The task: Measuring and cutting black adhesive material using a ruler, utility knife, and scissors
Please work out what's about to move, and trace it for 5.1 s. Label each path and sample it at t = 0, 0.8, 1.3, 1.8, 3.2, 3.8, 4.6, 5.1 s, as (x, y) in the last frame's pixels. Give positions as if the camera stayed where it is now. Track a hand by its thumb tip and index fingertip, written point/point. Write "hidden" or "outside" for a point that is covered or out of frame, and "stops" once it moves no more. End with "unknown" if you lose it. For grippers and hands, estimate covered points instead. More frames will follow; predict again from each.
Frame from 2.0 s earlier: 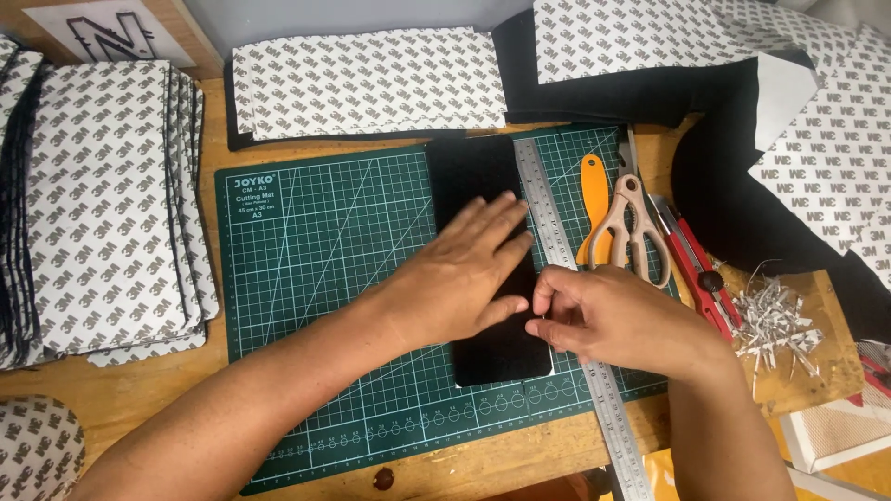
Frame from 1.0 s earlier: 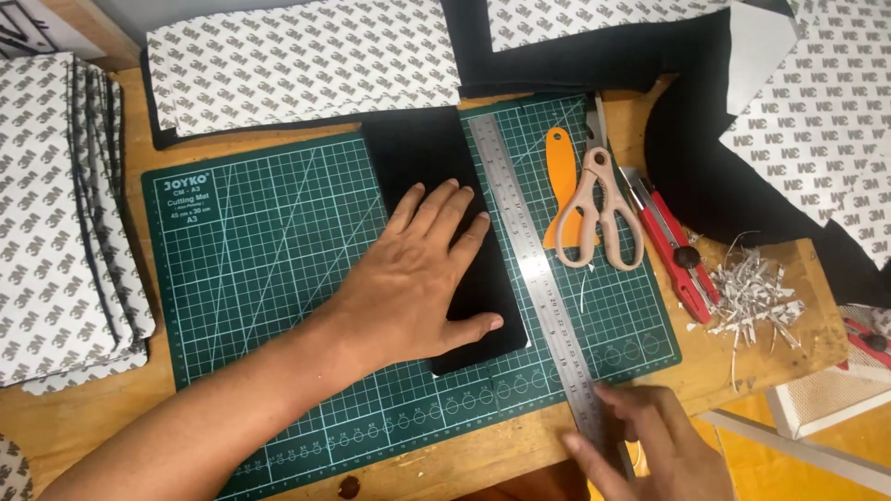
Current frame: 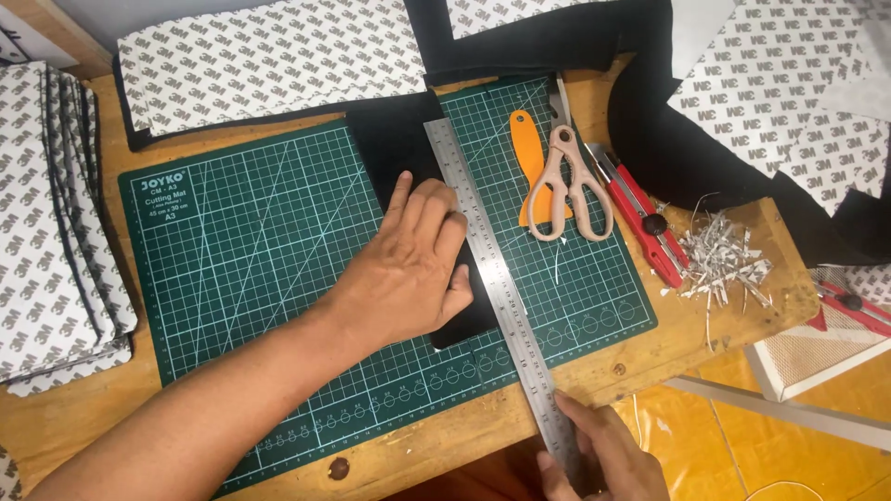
red utility knife: (642, 216) (642, 216) (642, 216) (642, 216) (662, 221) (563, 302) (574, 309) (570, 335)
left hand: (465, 270)/(459, 227) (498, 305)/(479, 214) (498, 306)/(475, 215) (508, 315)/(476, 211) (513, 311)/(483, 212) (514, 313)/(480, 211) (509, 315)/(482, 215) (505, 319)/(486, 219)
right hand: (542, 458)/(560, 396) (535, 458)/(561, 394) (540, 463)/(561, 393) (535, 463)/(561, 395) (659, 259)/(692, 227) (558, 357)/(578, 285) (565, 354)/(591, 288) (544, 388)/(586, 309)

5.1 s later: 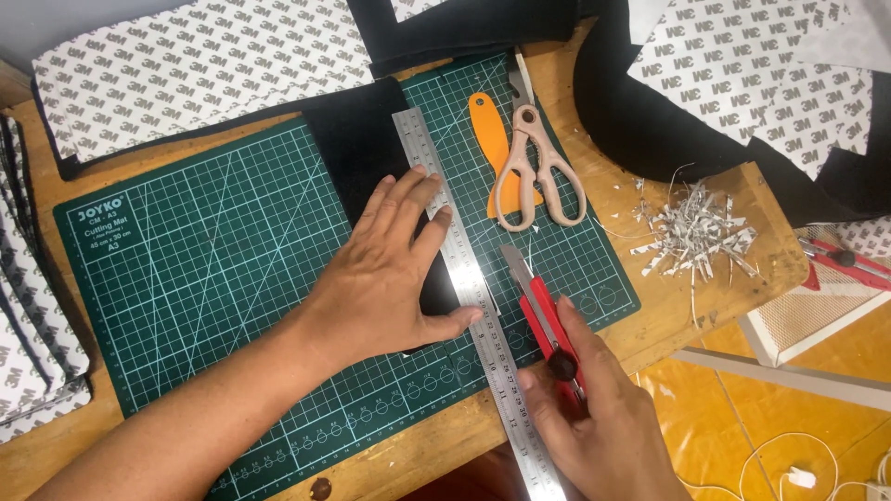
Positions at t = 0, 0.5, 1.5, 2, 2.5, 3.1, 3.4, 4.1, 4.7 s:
red utility knife: (548, 330) (552, 332) (552, 320) (520, 305) (529, 302) (508, 291) (513, 288) (495, 291) (503, 306)
right hand: (526, 387)/(563, 300) (539, 385)/(567, 307) (545, 374)/(570, 297) (513, 360)/(538, 279) (524, 356)/(540, 282) (504, 346)/(518, 271) (510, 349)/(528, 268) (494, 345)/(497, 264) (503, 378)/(508, 299)

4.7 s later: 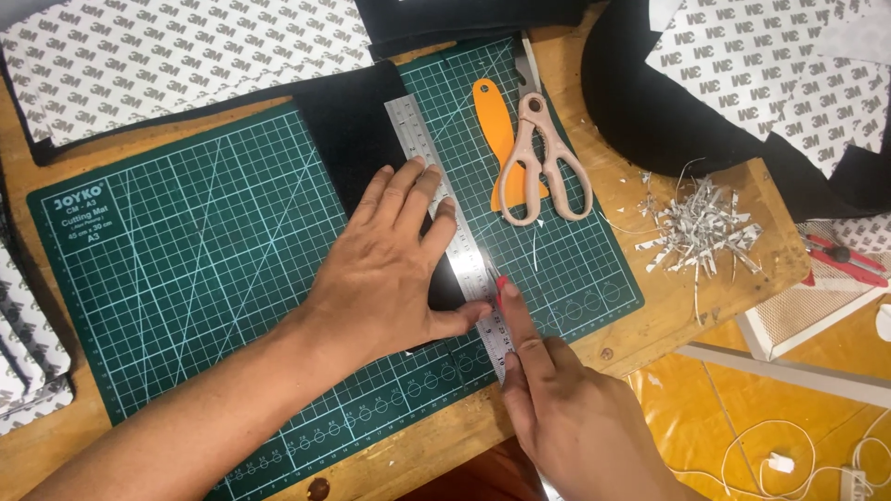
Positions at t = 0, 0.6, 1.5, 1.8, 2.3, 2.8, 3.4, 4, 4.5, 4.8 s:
red utility knife: (507, 303) (529, 347) (627, 330) (593, 301) (551, 301) (596, 182) (540, 147) (525, 191) stops
thin curled paper sliver: hidden hidden (555, 230) (517, 215) (469, 231) (414, 186) (455, 185) (438, 223) (493, 222) (637, 233)
left hand: (494, 319)/(447, 205) (491, 314)/(449, 203) (487, 311)/(453, 201) (476, 270)/(451, 193) (468, 248)/(467, 228) (426, 207)/(412, 224) (432, 215)/(417, 225) (445, 239)/(433, 213) (452, 267)/(467, 205) (418, 217)/(416, 187)
right hand: (505, 376)/(512, 296) (530, 418)/(533, 343) (622, 368)/(624, 328) (593, 325)/(586, 300) (555, 324)/(544, 288) (600, 210)/(618, 162) (547, 167)/(567, 128) (449, 242)/(435, 213) (512, 221)/(516, 212) (671, 200)/(681, 202)

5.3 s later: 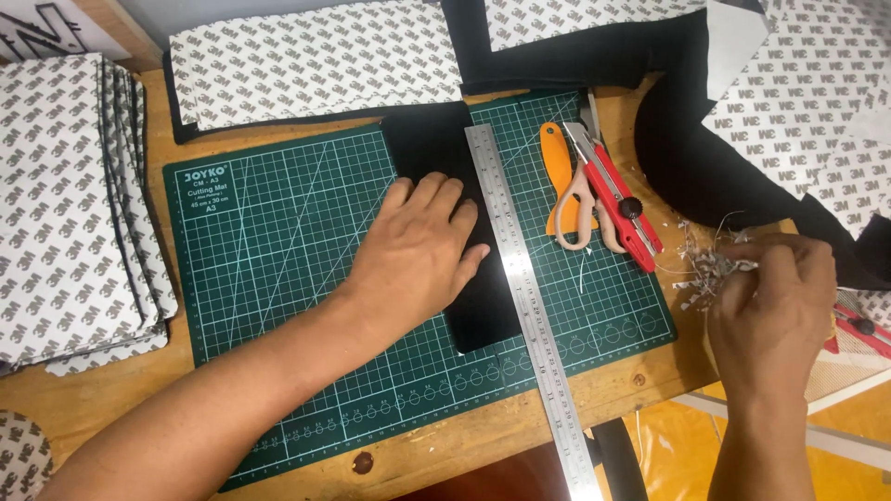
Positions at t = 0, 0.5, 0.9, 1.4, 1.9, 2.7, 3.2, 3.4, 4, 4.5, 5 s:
black rectangular adhesive piece: (454, 225) (432, 257) (419, 278) (417, 280) (401, 299) (400, 295) (391, 300) (389, 310) (390, 309) (387, 308) (371, 317)
steel ruler: (530, 309) (535, 316) (535, 314) (554, 274) (472, 192) (417, 141) stops
red utility knife: (617, 196) (617, 196) (617, 196) (617, 196) (617, 196) (590, 195) (614, 166) stops
beige-handled scissors: (585, 174) (585, 174) (585, 174) (585, 174) (585, 174) (585, 174) (585, 174) (587, 172) (611, 187) (654, 224) (374, 267)
left hand: (486, 249)/(465, 212) (480, 249)/(433, 226) (422, 254)/(423, 242) (464, 307)/(415, 255) (455, 334)/(402, 257) (462, 321)/(413, 236) (457, 320)/(408, 235) (454, 325)/(403, 248) (446, 309)/(395, 263) (434, 288)/(389, 254) (421, 274)/(429, 255)
right hand: (762, 284)/(735, 257) (589, 354)/(589, 321) (560, 402)/(573, 353) (629, 352)/(639, 344) (522, 193)/(499, 183) (569, 219)/(606, 179) (592, 225)/(603, 194) (547, 273)/(561, 228) (613, 227)/(628, 226) (771, 241)/(741, 233) (478, 377)/(479, 353)

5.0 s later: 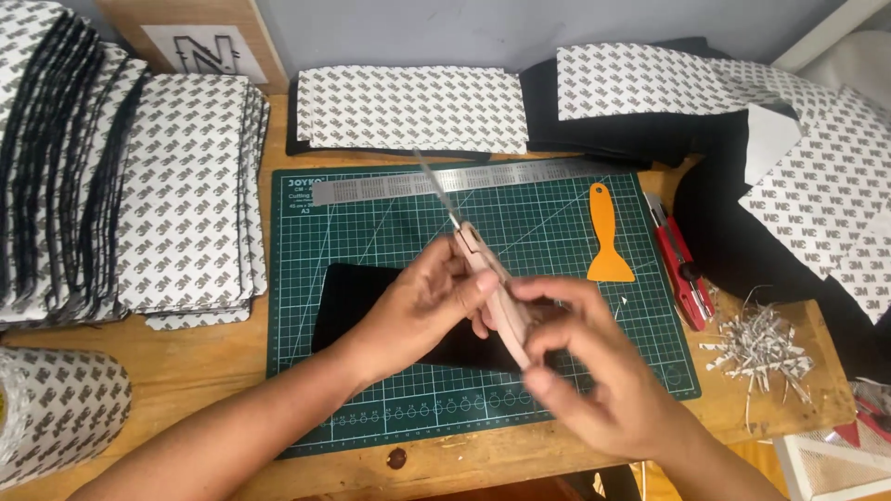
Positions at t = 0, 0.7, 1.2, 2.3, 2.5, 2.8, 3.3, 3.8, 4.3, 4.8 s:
beige-handled scissors: (480, 264) (540, 249) (648, 197) (553, 154) (552, 152) (541, 174) (521, 176) (525, 168) (526, 171) (525, 179)
left hand: (489, 287)/(493, 275) (520, 297)/(499, 277) (497, 361)/(486, 287) (472, 248)/(472, 217) (460, 241)/(464, 228) (447, 227)/(447, 215) stops
right hand: (530, 380)/(529, 363) (526, 328)/(508, 258) (633, 268)/(602, 220) (528, 254)/(548, 216) (540, 248)/(535, 205) (539, 272)/(517, 234) (523, 292)/(502, 260) (522, 292)/(506, 267) stops

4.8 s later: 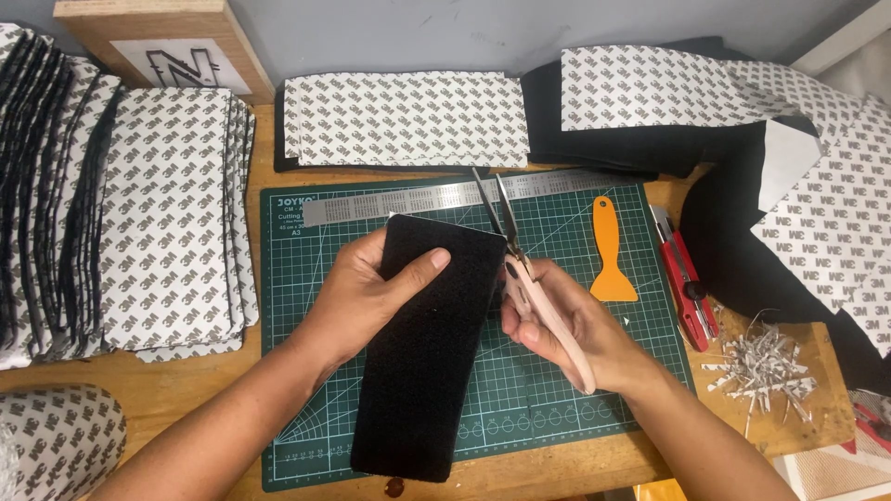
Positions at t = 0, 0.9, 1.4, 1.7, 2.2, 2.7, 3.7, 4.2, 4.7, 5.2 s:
black rectangular adhesive piece: (423, 345) (418, 346) (412, 348) (430, 372) (422, 370) (404, 320) (372, 300) stops
beige-handled scissors: (523, 278) (528, 282) (563, 248) (561, 243) (553, 277) (564, 263) (541, 307) (533, 311) stops
left hand: (446, 256)/(448, 246) (444, 254)/(445, 245) (442, 266)/(450, 255) (469, 301)/(482, 275) (476, 310)/(495, 297) (480, 299)/(481, 287) (468, 287)/(464, 279) (473, 283)/(464, 274) stops
right hand: (514, 328)/(499, 292) (520, 324)/(508, 285) (541, 292)/(534, 253) (529, 299)/(543, 245) (531, 328)/(535, 273) (536, 322)/(542, 273) (544, 363)/(519, 314) (538, 369)/(517, 319) (532, 365)/(514, 315) (529, 360)/(511, 317)

